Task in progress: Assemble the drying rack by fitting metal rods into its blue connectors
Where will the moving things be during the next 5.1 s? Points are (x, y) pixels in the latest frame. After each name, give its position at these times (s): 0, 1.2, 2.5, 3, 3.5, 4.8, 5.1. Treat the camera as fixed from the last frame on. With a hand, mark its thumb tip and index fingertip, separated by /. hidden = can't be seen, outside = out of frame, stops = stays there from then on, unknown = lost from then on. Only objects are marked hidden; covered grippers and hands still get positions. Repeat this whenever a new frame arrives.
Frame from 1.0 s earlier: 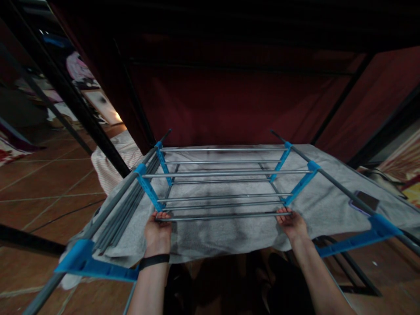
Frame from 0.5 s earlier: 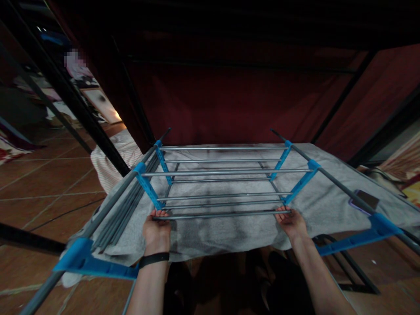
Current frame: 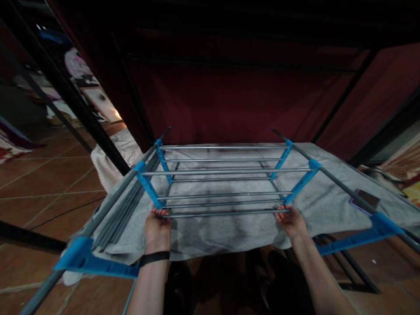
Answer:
right hand: (288, 210)/(288, 208) (281, 207)/(283, 206) (275, 209)/(277, 207) (277, 211)/(277, 212) (276, 213)/(275, 217) (283, 210)/(290, 201) (284, 211)/(289, 201)

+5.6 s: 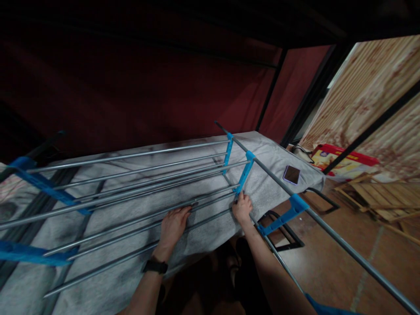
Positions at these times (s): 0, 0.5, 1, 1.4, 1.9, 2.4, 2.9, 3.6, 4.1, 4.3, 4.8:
grey metal rod: (171, 238) (171, 237) (170, 237) (170, 237) (169, 236) (170, 237) (165, 238) (166, 241) (168, 236) (172, 239) (174, 227)
left hand: (188, 214)/(191, 209) (188, 214)/(192, 209) (188, 215)/(192, 209) (188, 214)/(192, 208) (188, 214)/(192, 208) (189, 213)/(192, 209) (189, 214)/(193, 210) (196, 239)/(196, 236) (184, 232)/(191, 227) (186, 230)/(191, 224) (177, 228)/(180, 223)
right hand: (237, 205)/(241, 193) (237, 205)/(241, 193) (237, 204)/(241, 193) (237, 204)/(241, 193) (237, 204)/(241, 193) (237, 204)/(241, 192) (237, 204)/(240, 193) (236, 204)/(242, 194) (236, 193)/(237, 192) (229, 198)/(227, 199) (240, 189)/(241, 191)

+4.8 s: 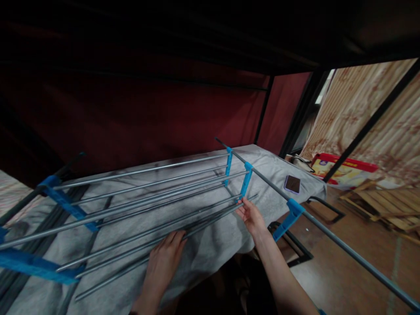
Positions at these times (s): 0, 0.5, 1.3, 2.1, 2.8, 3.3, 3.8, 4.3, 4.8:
grey metal rod: (180, 239) (182, 230) (174, 230) (173, 229) (173, 228) (174, 225) (174, 221) (173, 217) (167, 223)
left hand: (183, 240)/(186, 236) (168, 243)/(166, 236) (160, 244)/(159, 235) (149, 243)/(149, 238) (152, 242)/(151, 237) (158, 244)/(152, 237) (156, 242)/(152, 235) (154, 232)/(150, 226) (148, 232)/(153, 225)
right hand: (243, 199)/(244, 201) (239, 196)/(238, 198) (227, 198)/(227, 200) (227, 197)/(227, 198) (225, 195)/(224, 195) (225, 195)/(224, 193) (226, 194)/(225, 192) (218, 198)/(216, 195) (210, 204)/(213, 201)

